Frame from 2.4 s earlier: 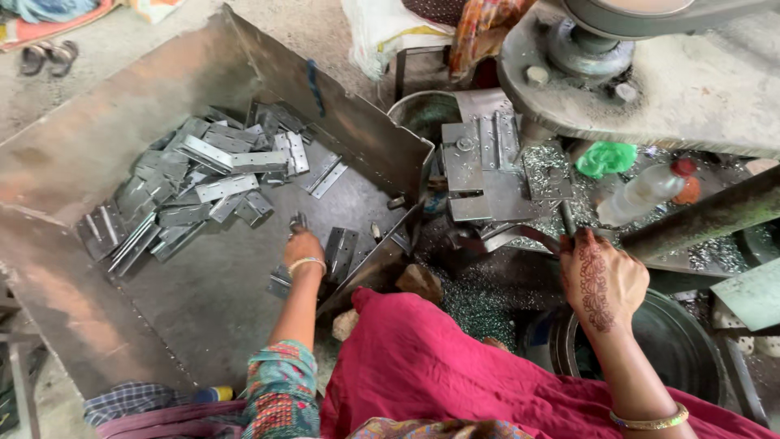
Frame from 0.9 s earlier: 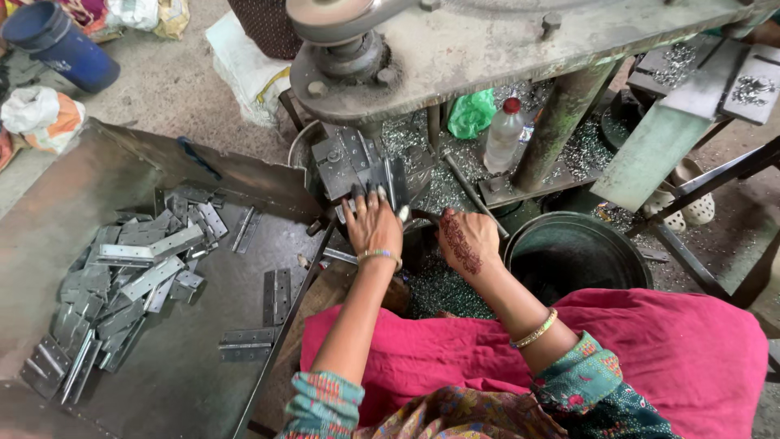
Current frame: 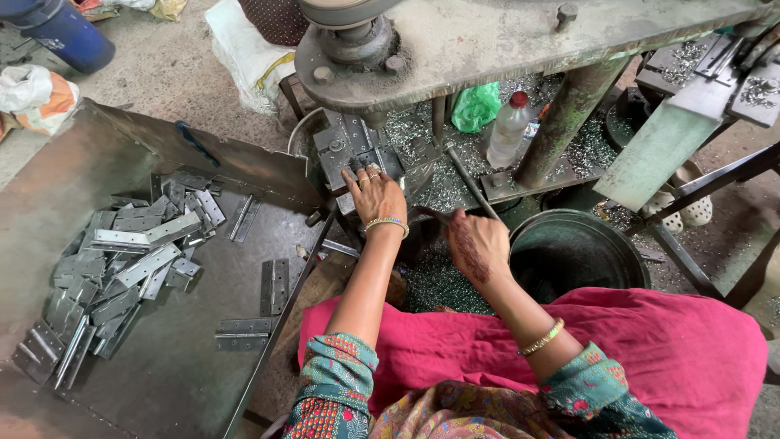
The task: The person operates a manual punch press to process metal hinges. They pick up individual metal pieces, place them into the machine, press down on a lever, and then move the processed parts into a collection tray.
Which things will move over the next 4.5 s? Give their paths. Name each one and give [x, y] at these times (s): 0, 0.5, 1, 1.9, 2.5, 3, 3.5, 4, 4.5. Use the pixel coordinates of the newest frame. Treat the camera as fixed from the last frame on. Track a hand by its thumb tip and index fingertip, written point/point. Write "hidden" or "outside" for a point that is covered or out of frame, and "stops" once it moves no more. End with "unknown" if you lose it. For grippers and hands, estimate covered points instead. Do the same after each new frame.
curved metal press lever: [431, 213] [429, 214] [439, 219] [447, 222] [446, 223] [439, 232] [442, 220] [433, 218] [439, 226]
steel hinge: [378, 161] [369, 150] [369, 146] [372, 145] [374, 146] [359, 149] [363, 138] stops
left hand: [386, 182]/[377, 177] [396, 188]/[371, 175] [387, 185]/[372, 171] [380, 177]/[371, 167] [381, 176]/[374, 166] [382, 184]/[367, 179] [374, 163]/[367, 158] [365, 160]/[361, 156] [367, 161]/[355, 142]
right hand: [456, 233]/[467, 234] [458, 233]/[465, 237] [457, 243]/[471, 241] [462, 251]/[477, 248] [461, 245]/[476, 247] [460, 260]/[474, 252] [453, 240]/[471, 245] [453, 243]/[469, 247] [455, 249]/[469, 244]

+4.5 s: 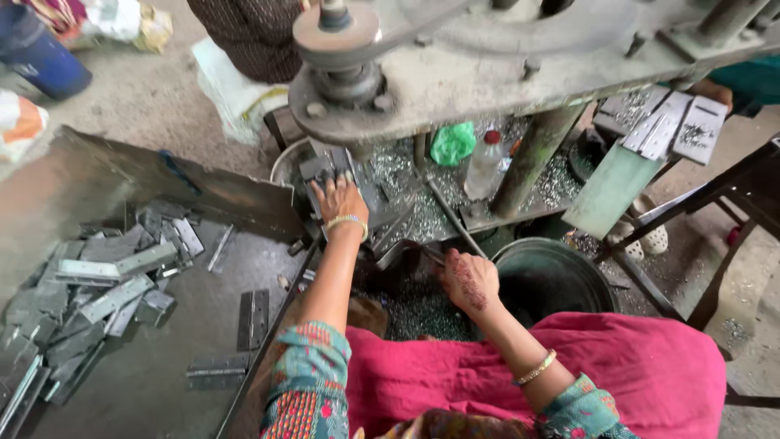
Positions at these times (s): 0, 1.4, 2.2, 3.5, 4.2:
steel hinge: [346, 166] [362, 195] [359, 195] [361, 197] [355, 186]
left hand: [353, 187]/[342, 169] [388, 217]/[364, 204] [369, 217]/[356, 212] [374, 224]/[364, 225] [368, 216]/[362, 216]

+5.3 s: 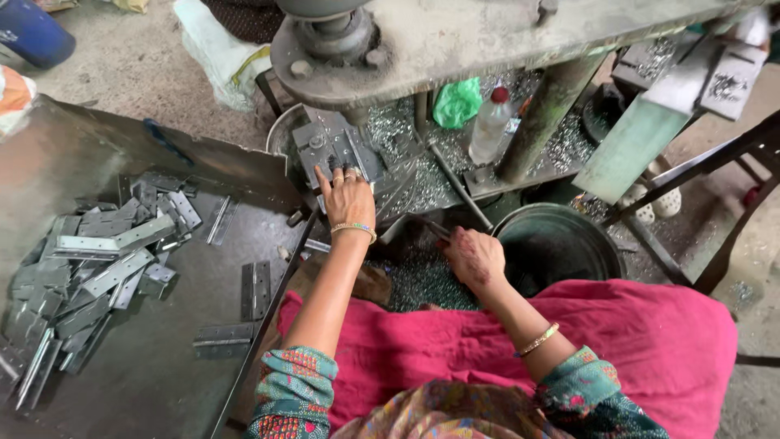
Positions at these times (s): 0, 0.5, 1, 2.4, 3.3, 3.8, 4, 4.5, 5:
curved metal press lever: [429, 224] [438, 240] [432, 243] [406, 215] [405, 214] [412, 211] [412, 212] [431, 229] [432, 237]
steel hinge: [256, 290] [256, 290] [256, 290] [257, 286] [280, 248] [374, 179] [367, 166] [361, 170] [360, 168]
left hand: [363, 189]/[360, 190] [367, 182]/[361, 175] [352, 168]/[346, 159] [280, 299]/[249, 288] [271, 245]/[243, 245] [386, 214]/[383, 196] [386, 206]/[373, 190] [387, 203]/[367, 184] [382, 201]/[365, 187]
right hand: [448, 250]/[460, 251] [457, 281]/[469, 269] [457, 275]/[470, 261] [429, 215]/[446, 211] [435, 221]/[440, 209] [430, 221]/[435, 208] [434, 226]/[439, 221] [453, 259]/[466, 252] [451, 264]/[464, 259]

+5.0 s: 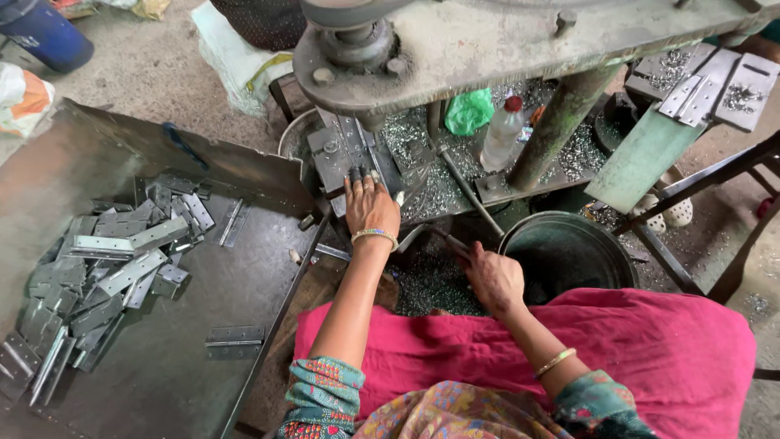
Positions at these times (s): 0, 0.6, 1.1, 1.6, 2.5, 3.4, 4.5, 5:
curved metal press lever: [442, 234] [428, 219] [424, 216] [437, 227] [426, 216] [425, 215] [427, 218] [431, 224]
steel hinge: [374, 162] [362, 149] [365, 154] [367, 155] [377, 171] [371, 159] [368, 150] [365, 140]
left hand: [392, 198]/[375, 183] [377, 180]/[367, 174] [379, 184]/[370, 178] [376, 187]/[368, 178] [378, 193]/[373, 186] [383, 183]/[373, 180] [372, 175]/[366, 161] [368, 167]/[365, 162]
right hand: [461, 262]/[474, 257] [454, 236]/[465, 239] [446, 233]/[459, 237] [450, 244]/[469, 242] [455, 234]/[462, 241] [449, 234]/[462, 239] [450, 241]/[466, 245] [454, 248]/[468, 248]

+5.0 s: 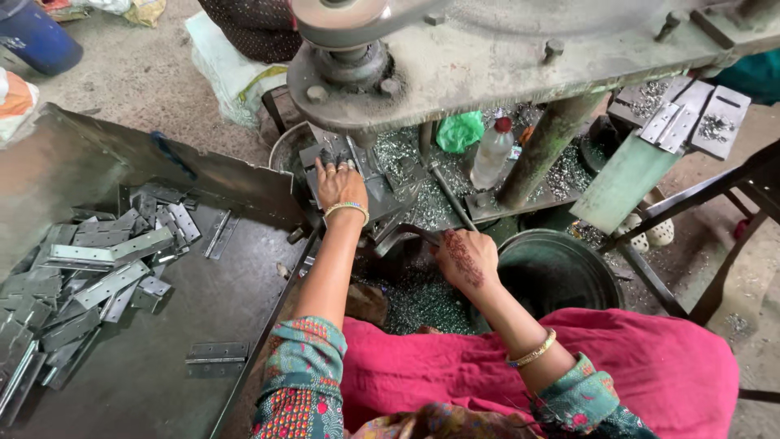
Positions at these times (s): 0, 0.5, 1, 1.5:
steel hinge: [349, 151] [333, 157] [370, 200] [351, 186]
left hand: [352, 177]/[349, 171] [333, 166]/[325, 152] [365, 206]/[364, 195] [368, 204]/[354, 189]
right hand: [440, 256]/[454, 256] [433, 260]/[447, 262] [421, 242]/[434, 242] [428, 246]/[439, 246]

